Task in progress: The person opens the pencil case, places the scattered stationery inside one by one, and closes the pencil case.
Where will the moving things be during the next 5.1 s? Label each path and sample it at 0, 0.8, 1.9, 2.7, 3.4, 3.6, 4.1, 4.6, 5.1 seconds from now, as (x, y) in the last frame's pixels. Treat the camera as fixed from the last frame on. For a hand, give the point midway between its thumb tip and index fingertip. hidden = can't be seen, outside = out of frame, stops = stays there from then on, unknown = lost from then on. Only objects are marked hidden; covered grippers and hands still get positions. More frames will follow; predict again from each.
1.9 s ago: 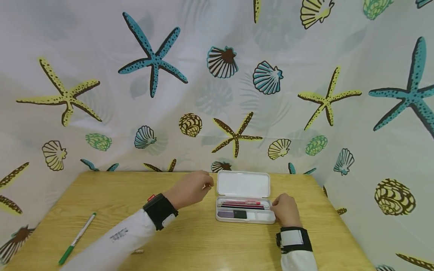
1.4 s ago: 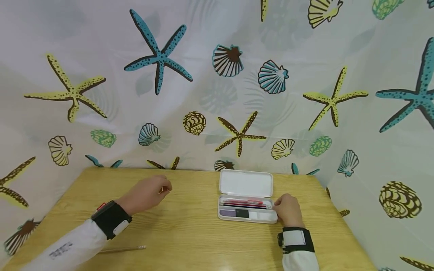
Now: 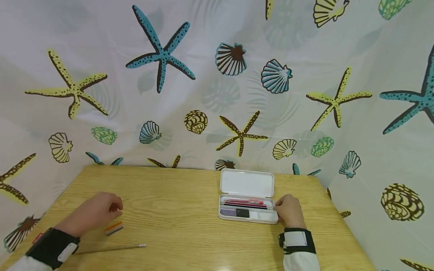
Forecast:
orange eraser: (114, 228) (117, 224) (125, 218) (196, 201) (241, 198) (250, 197) (271, 207) hidden hidden
left hand: (129, 210) (129, 221) (138, 217) (203, 201) (246, 198) (254, 198) (272, 206) (270, 209) (268, 212)

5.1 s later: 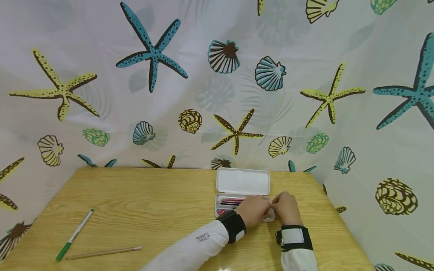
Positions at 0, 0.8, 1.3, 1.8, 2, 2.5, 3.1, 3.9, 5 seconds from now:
wooden pencil: (104, 253) (104, 253) (104, 253) (104, 253) (104, 253) (104, 253) (104, 253) (114, 248) (162, 225)
left hand: (265, 210) (259, 203) (241, 190) (190, 180) (174, 187) (143, 210) (129, 237) (122, 244) (163, 222)

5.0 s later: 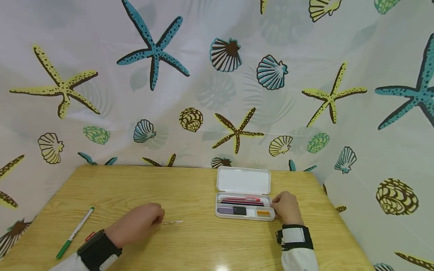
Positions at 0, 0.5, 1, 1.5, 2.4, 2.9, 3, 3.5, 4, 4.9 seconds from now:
wooden pencil: (165, 223) (201, 209) (231, 201) (249, 199) (259, 201) (248, 202) stops
left hand: (164, 220) (198, 205) (226, 196) (241, 195) (248, 199) (247, 201) (247, 201) (246, 197) (227, 186) (154, 185)

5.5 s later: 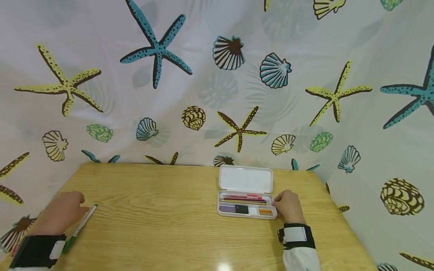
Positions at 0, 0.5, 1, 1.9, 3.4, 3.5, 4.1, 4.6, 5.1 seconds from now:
green and white marker: (81, 227) (86, 221) (92, 214) (166, 178) (258, 200) (258, 200) (247, 199) stops
left hand: (94, 205) (96, 220) (101, 212) (168, 178) (251, 197) (251, 196) (242, 190) (228, 167) (228, 166)

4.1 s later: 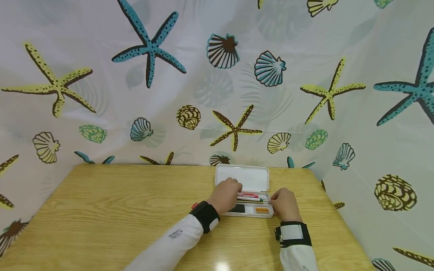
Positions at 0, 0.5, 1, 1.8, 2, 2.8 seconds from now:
white pencil case: (243, 192) (243, 192) (243, 192) (247, 201) (246, 202) (243, 203)
left hand: (238, 189) (224, 167) (224, 165) (232, 196) (231, 203) (227, 204)
right hand: (269, 198) (269, 198) (269, 198) (273, 198) (273, 194) (252, 199)

